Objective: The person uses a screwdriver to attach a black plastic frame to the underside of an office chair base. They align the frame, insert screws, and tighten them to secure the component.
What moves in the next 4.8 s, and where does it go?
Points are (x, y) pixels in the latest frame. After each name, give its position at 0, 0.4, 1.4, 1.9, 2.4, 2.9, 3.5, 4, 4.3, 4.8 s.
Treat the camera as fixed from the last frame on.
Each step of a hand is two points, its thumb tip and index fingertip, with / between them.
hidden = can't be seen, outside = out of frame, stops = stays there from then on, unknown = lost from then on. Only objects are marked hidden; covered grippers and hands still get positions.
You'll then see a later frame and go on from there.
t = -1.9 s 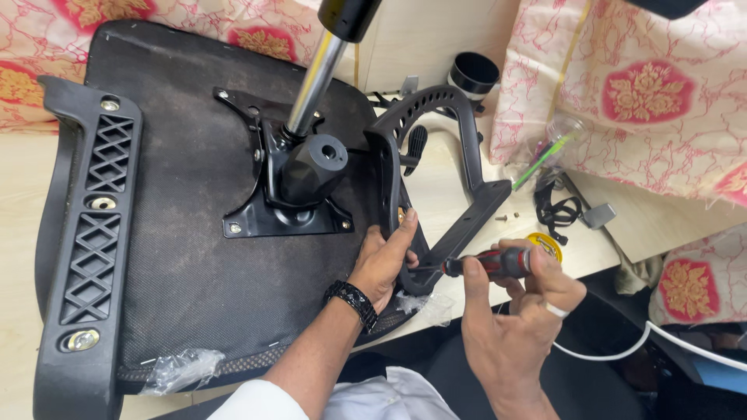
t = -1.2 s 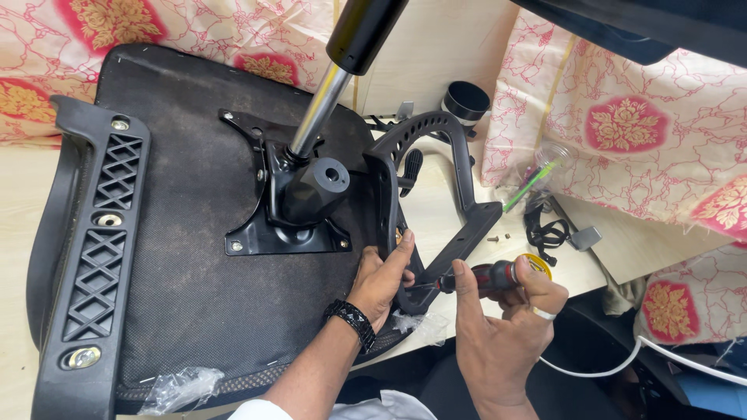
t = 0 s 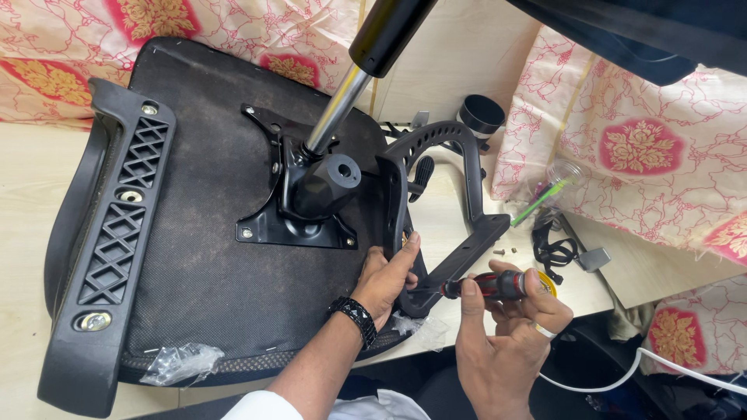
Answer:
red and black screwdriver: (484, 286) (480, 286) (478, 298) (484, 285) (491, 286) (493, 338) (465, 345) (470, 346) (480, 329) (489, 333)
left hand: (420, 234)/(392, 257) (417, 235)/(395, 258) (416, 232)/(402, 256) (417, 233)/(401, 256) (413, 234)/(402, 252) (418, 253)/(401, 237) (409, 259)/(393, 259) (410, 258)/(392, 261) (405, 258)/(381, 260) (406, 254)/(382, 255)
right hand: (465, 289)/(524, 279) (460, 284)/(519, 276) (461, 303)/(516, 294) (480, 289)/(531, 280) (484, 278)/(537, 280) (494, 281)/(501, 279) (446, 296)/(458, 290) (461, 304)/(470, 292) (467, 281)/(473, 278) (467, 286)/(474, 293)

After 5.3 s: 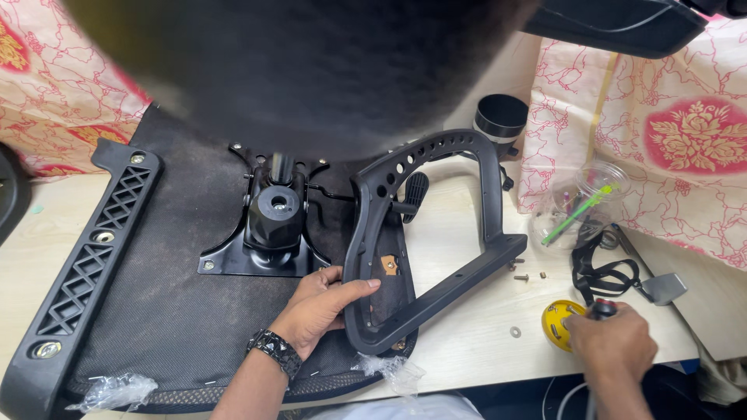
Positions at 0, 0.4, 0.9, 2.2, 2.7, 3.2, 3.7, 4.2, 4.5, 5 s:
red and black screwdriver: (601, 313) (627, 323) (608, 324) (603, 337) (550, 359) (487, 403) (508, 331) (558, 288) (545, 289) (524, 252)
black plastic armrest frame with round holes: (430, 233) (430, 234) (429, 234) (426, 229) (424, 236) (418, 235) (418, 235) (413, 237) stops
small metal screw: hidden hidden hidden (573, 276) (506, 290) (444, 328) (460, 281) hidden hidden hidden
left hand: (374, 282)/(366, 284) (373, 285)/(368, 292) (375, 286)/(369, 290) (371, 282)/(354, 274) (369, 280)/(332, 245) (440, 318)/(438, 320) (458, 270)/(455, 281) (470, 244)/(465, 248) (483, 240)/(476, 240) (488, 246)/(476, 233)
right hand: (569, 318)/(594, 314) (593, 330)/(630, 334) (589, 335)/(614, 346) (583, 283)/(598, 273) (522, 296)/(541, 286) (452, 334)/(472, 328) (461, 284)/(480, 276) (516, 245)/(533, 263) (509, 247)/(512, 254) (505, 253)/(515, 246)

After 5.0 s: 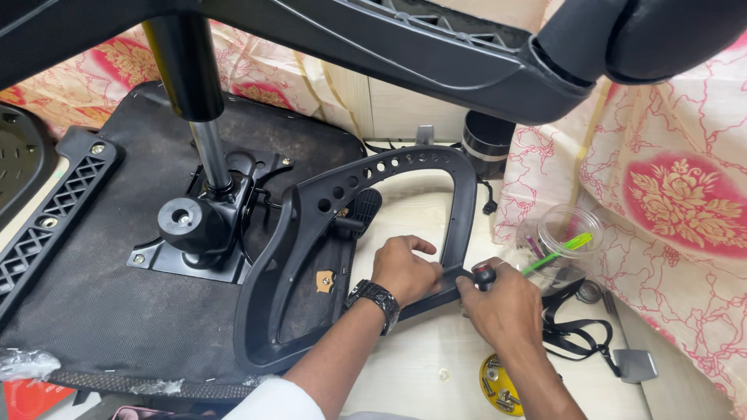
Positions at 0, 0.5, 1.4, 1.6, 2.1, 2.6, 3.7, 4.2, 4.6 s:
red and black screwdriver: (486, 283) (487, 295) (483, 274) (482, 272) (483, 260) (471, 255) (494, 254) (495, 259) (500, 260)
left hand: (437, 271)/(432, 253) (437, 275)/(426, 236) (432, 263)/(426, 234) (434, 266)/(428, 238) (442, 268)/(437, 241) (435, 269)/(425, 245) (451, 250)/(440, 257) stops
right hand: (462, 281)/(480, 274) (444, 281)/(444, 283) (443, 269)/(452, 264) (445, 271)/(451, 264) (447, 272)/(461, 271) (446, 276)/(454, 268) (472, 267)/(485, 265) stops

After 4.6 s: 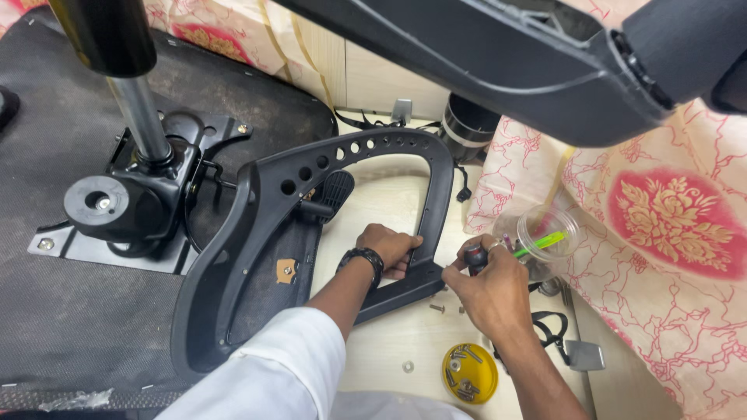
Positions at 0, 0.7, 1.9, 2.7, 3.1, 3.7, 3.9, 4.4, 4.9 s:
red and black screwdriver: (475, 259) (429, 240) (430, 239) (449, 234) (469, 235) (511, 251) (519, 242) (528, 230) (494, 254)
right hand: (449, 272)/(462, 264) (422, 256)/(426, 234) (413, 258)/(426, 238) (434, 251)/(449, 229) (463, 223)/(503, 185) (509, 238)/(563, 212) (531, 218)/(582, 203) (521, 225)/(592, 193) (483, 250)/(542, 230)

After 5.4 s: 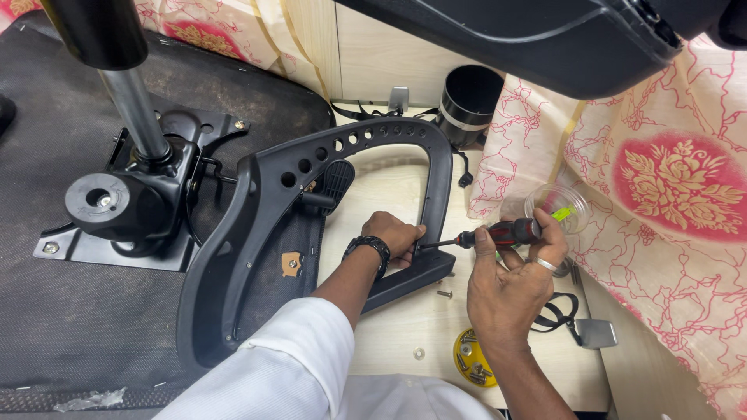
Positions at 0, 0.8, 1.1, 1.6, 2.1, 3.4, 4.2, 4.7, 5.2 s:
red and black screwdriver: (493, 236) (478, 228) (479, 229) (474, 227) (474, 234) (471, 236) (475, 233) (470, 234) (475, 238)
right hand: (481, 235)/(536, 211) (468, 235)/(510, 201) (471, 234)/(516, 214) (475, 232)/(509, 217) (472, 242)/(511, 228) (459, 236)/(501, 221) (465, 244)/(507, 227) (461, 241)/(501, 226) (470, 246)/(510, 231)

